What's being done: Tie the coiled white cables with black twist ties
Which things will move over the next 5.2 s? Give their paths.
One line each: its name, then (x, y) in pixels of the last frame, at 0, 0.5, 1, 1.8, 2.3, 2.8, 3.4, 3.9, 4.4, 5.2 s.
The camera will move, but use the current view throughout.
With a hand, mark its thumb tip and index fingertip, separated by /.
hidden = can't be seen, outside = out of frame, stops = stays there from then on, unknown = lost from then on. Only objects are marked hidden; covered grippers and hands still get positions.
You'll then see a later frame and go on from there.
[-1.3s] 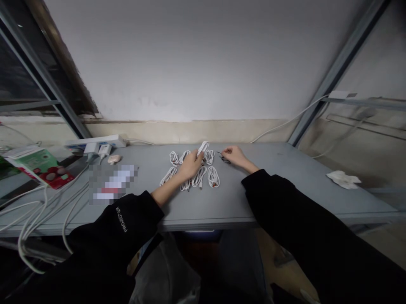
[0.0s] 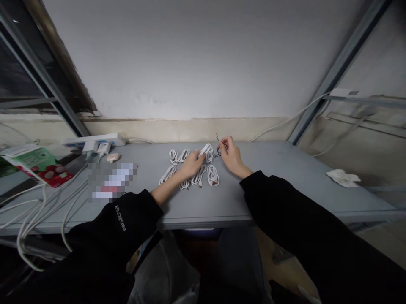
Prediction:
black twist tie: (218, 139) (221, 139) (224, 149) (223, 146) (223, 138) (206, 152) (204, 150) (204, 151) (205, 153) (210, 150)
black twist tie: (219, 152) (224, 172) (224, 172) (224, 172) (224, 172) hidden hidden hidden hidden hidden
left hand: (205, 153)/(205, 161) (205, 154)/(205, 160) (205, 154)/(206, 161) (205, 154)/(206, 161) (206, 153)/(206, 161) (206, 146)/(206, 158) (204, 144)/(207, 152) (204, 146)/(206, 152) (205, 149)/(205, 156) (212, 145)/(213, 154)
right hand: (220, 142)/(220, 144) (222, 142)/(221, 143) (224, 148)/(224, 151) (225, 145)/(226, 148) (224, 140)/(224, 144) (207, 154)/(206, 156) (205, 151)/(205, 157) (205, 153)/(205, 154) (206, 155)/(204, 151) (211, 152)/(212, 159)

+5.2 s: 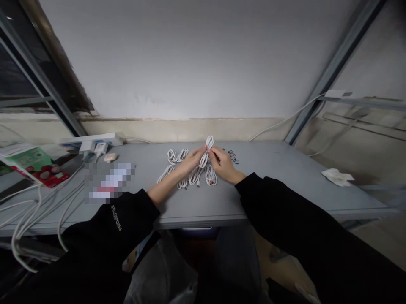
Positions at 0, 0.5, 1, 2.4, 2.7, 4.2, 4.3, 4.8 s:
coiled white cable: (207, 151) (204, 153) (206, 152) (209, 149) (207, 161) (153, 153) (153, 155) (148, 165)
left hand: (210, 145)/(211, 154) (208, 148)/(209, 153) (211, 147)/(207, 153) (206, 158)/(209, 144) (201, 154)/(207, 158) (159, 151)/(153, 156) (160, 153)/(153, 158) (155, 156)/(150, 163)
right hand: (208, 152)/(209, 159) (206, 152)/(209, 160) (210, 147)/(213, 158) (208, 146)/(214, 155) (203, 150)/(208, 157) (213, 144)/(212, 152) stops

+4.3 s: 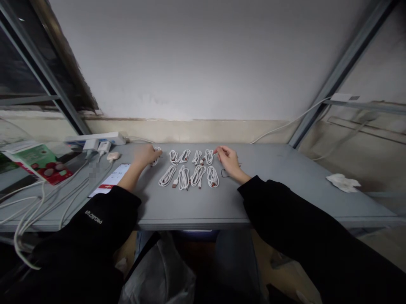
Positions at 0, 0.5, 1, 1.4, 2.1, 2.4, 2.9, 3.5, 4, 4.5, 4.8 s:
coiled white cable: (155, 155) (150, 165) (147, 169) (148, 168) (151, 165) stops
coiled white cable: (174, 156) (174, 156) (174, 156) (174, 156) (175, 155) (176, 155) (176, 155) (176, 147) (193, 137) (216, 160) (212, 167)
left hand: (162, 153)/(155, 158) (157, 156)/(152, 162) (160, 154)/(153, 156) (178, 153)/(171, 151) (176, 161)/(174, 161) (175, 160)/(175, 159) (176, 160)/(174, 160) (173, 151)/(173, 152) (188, 147)/(187, 147) (206, 167)/(205, 163) (206, 168)/(210, 151)
right hand: (216, 146)/(215, 154) (215, 147)/(214, 154) (213, 149)/(213, 156) (212, 150)/(212, 157) (211, 151)/(210, 158) (210, 152)/(210, 158) (209, 152)/(210, 159) (210, 153)/(209, 159) (205, 157)/(206, 148) (205, 161)/(204, 155) (202, 167)/(202, 163)

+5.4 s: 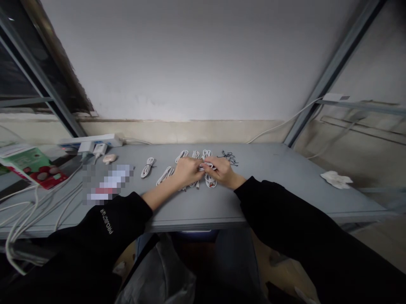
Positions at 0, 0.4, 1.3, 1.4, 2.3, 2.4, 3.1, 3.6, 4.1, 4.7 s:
coiled white cable: (206, 166) (206, 166) (195, 153) (196, 152) (195, 160) (195, 159) (197, 157) (196, 160) stops
black twist tie: hidden hidden (227, 155) (227, 154) (197, 156) stops
left hand: (201, 168)/(200, 171) (204, 169)/(202, 172) (199, 151)/(195, 162) (199, 151)/(195, 162) (203, 159)/(201, 165) (202, 158)/(199, 165) (201, 152)/(198, 161) (198, 156)/(193, 165) (199, 152)/(196, 165) (197, 156)/(193, 165)
right hand: (203, 166)/(199, 164) (202, 163)/(208, 169) (233, 156)/(228, 155) (232, 155)/(229, 156) (200, 159)/(198, 159) (201, 159)/(199, 158) (200, 158)/(201, 161) stops

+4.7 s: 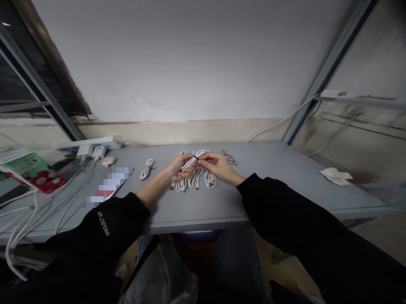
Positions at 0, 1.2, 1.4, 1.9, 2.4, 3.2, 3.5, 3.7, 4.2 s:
coiled white cable: (194, 160) (199, 154) (198, 154) (199, 152) (200, 152) (202, 156) (198, 152) (197, 151) (201, 158)
black twist tie: (196, 158) (200, 152) (200, 152) (201, 150) (201, 150) (205, 155) (201, 153) (199, 152) (202, 157)
left hand: (196, 156)/(192, 165) (200, 159)/(202, 155) (199, 158)/(202, 156) (199, 158)/(200, 158) (196, 156)/(201, 152) (201, 162)/(207, 145) (201, 154)/(202, 143) (199, 153)/(196, 137) (195, 160)/(206, 152)
right hand: (198, 162)/(199, 163) (200, 157)/(201, 158) (200, 157)/(201, 157) (201, 156)/(203, 153) (205, 147)/(200, 154) (204, 151)/(205, 156) (200, 154)/(204, 161) stops

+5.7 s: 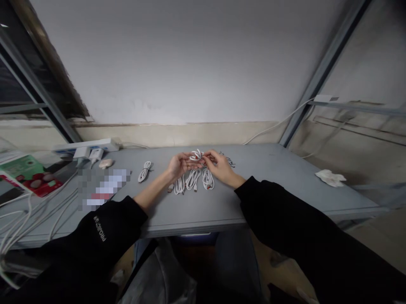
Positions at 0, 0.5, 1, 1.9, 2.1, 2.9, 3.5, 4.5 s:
coiled white cable: (196, 156) (197, 157) (198, 158) (201, 158) (202, 157) (169, 155) (168, 158) hidden
black twist tie: (199, 156) (198, 157) (200, 156) (202, 158) (202, 156) (170, 152) hidden hidden
left hand: (191, 157)/(201, 157) (197, 151)/(192, 165) (196, 158)/(201, 150) (204, 161)/(203, 156) (205, 158)/(203, 155) (171, 152)/(169, 160) (170, 155)/(165, 159) (181, 164)/(178, 164)
right hand: (202, 157)/(202, 159) (201, 158)/(202, 160) (203, 153)/(204, 156) (202, 155)/(202, 158) (201, 154)/(203, 161) (205, 149)/(205, 160) (208, 148)/(207, 158) (224, 153)/(228, 157)

